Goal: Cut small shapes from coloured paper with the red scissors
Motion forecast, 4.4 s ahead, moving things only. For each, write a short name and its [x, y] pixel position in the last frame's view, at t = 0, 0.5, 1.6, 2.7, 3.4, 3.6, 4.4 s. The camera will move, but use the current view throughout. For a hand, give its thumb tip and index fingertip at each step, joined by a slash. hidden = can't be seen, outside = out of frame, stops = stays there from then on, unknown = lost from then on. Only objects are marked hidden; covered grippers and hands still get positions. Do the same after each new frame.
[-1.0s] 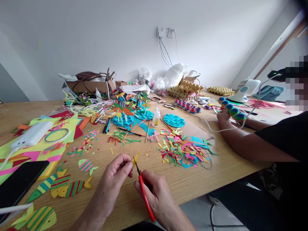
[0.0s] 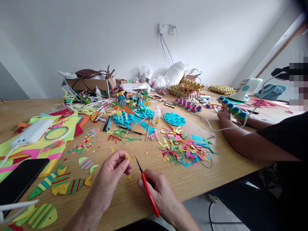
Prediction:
red scissors: [147, 188] [153, 173] [143, 189] [146, 191] stops
small golden yellow paper piece: [128, 158] [136, 167] [131, 160] [134, 164] [133, 165] stops
left hand: [132, 160]/[130, 162] [138, 168]/[136, 174] [132, 162]/[132, 171] [132, 164]/[133, 169] [131, 166]/[131, 175] [133, 168]/[132, 176] [130, 165]/[130, 173]
right hand: [138, 178]/[147, 190] [140, 173]/[144, 172] [133, 184]/[142, 189] [136, 184]/[149, 193] [137, 184]/[148, 193] [137, 185]/[147, 193] [137, 186]/[149, 195]

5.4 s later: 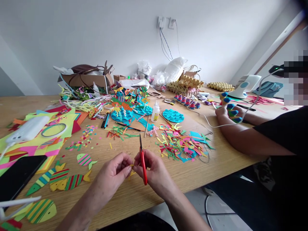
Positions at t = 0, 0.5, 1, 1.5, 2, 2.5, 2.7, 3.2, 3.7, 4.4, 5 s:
red scissors: [143, 163] [144, 164] [139, 185] [139, 186] [140, 186] stops
small golden yellow paper piece: [132, 166] [132, 165] [126, 158] [128, 159] [127, 160] [126, 159] [126, 159] [126, 160] [128, 162] stops
left hand: [133, 168]/[132, 169] [132, 165]/[128, 176] [127, 159]/[128, 167] [128, 161]/[129, 168] [127, 160]/[129, 167] [126, 160]/[127, 165] [126, 159]/[127, 164] [127, 160]/[127, 166] [129, 162]/[128, 168] [128, 161]/[129, 165] [131, 163]/[130, 171]
right hand: [133, 168]/[136, 163] [132, 165]/[136, 164] [130, 182]/[138, 186] [130, 179]/[135, 186] [131, 176]/[141, 187] [132, 178]/[143, 189] [132, 179]/[144, 189] [131, 181]/[140, 190] [134, 180]/[144, 189] stops

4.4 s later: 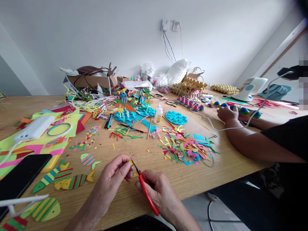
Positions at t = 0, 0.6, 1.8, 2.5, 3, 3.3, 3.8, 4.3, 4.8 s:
red scissors: [145, 188] [145, 189] [145, 190] [145, 190] [146, 191] [148, 184] [144, 162] [148, 161] [146, 165]
right hand: [135, 180]/[148, 192] [137, 181]/[145, 192] [135, 184]/[145, 194] [135, 184]/[147, 195] [134, 186]/[148, 196] [139, 178]/[146, 186] [136, 168]/[138, 163] [136, 166]/[141, 160] [137, 169]/[138, 165]

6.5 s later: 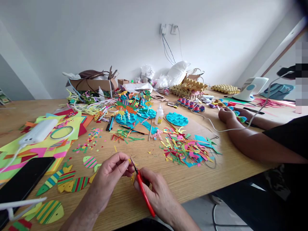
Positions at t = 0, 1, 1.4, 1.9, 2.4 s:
red scissors: [143, 187] [144, 188] [144, 190] [144, 191] [151, 183]
left hand: [132, 162]/[132, 166] [134, 163]/[134, 169] [131, 165]/[131, 170] [129, 165]/[129, 169] [104, 147]/[103, 152]
right hand: [135, 180]/[140, 190] [135, 181]/[143, 192] [135, 182]/[145, 194] [135, 184]/[147, 195] [144, 175]/[152, 185]

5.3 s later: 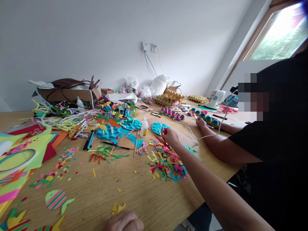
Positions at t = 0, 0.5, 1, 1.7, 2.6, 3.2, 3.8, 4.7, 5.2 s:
red scissors: [164, 132] [167, 135] [153, 150] [141, 172] [143, 181] [152, 185] [150, 224] [154, 221] [135, 193]
pale yellow paper strip: hidden [157, 130] [150, 157] [125, 174] [120, 185] [117, 185] [126, 187] [129, 192] [107, 182]
right hand: [162, 133]/[164, 130] [162, 136]/[161, 136] [152, 152]/[152, 153] [133, 179]/[133, 173] [131, 186]/[137, 181] [142, 182]/[146, 187] [138, 216]/outside [138, 211]/[146, 223] [137, 196]/[135, 194]

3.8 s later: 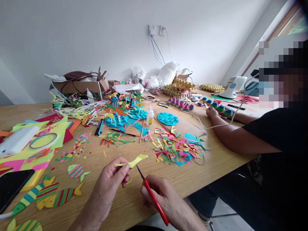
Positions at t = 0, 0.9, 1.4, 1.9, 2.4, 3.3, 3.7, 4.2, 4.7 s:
red scissors: [152, 194] [156, 192] [140, 171] [145, 169] [140, 169] [134, 190] [134, 190] [135, 191] [138, 192]
pale yellow paper strip: [131, 164] [133, 168] [114, 159] [112, 165] [125, 173] [116, 160] [117, 160] [118, 161] [122, 162]
pale yellow paper offcut: hidden [134, 177] [134, 177] [138, 167] [142, 167] [148, 166] stops
left hand: [133, 165]/[130, 173] [137, 167]/[135, 176] [119, 162]/[119, 166] [116, 166]/[115, 172] [127, 174]/[125, 181] [120, 164]/[122, 168] [121, 165]/[124, 170] [123, 167]/[124, 174] [122, 167]/[122, 174]
right hand: [142, 187]/[146, 200] [142, 184]/[149, 194] [141, 173]/[140, 172] [147, 170]/[146, 171] [131, 175]/[135, 172] [123, 183]/[132, 189] [123, 182]/[131, 189] [123, 186]/[136, 193] [124, 187]/[140, 193]

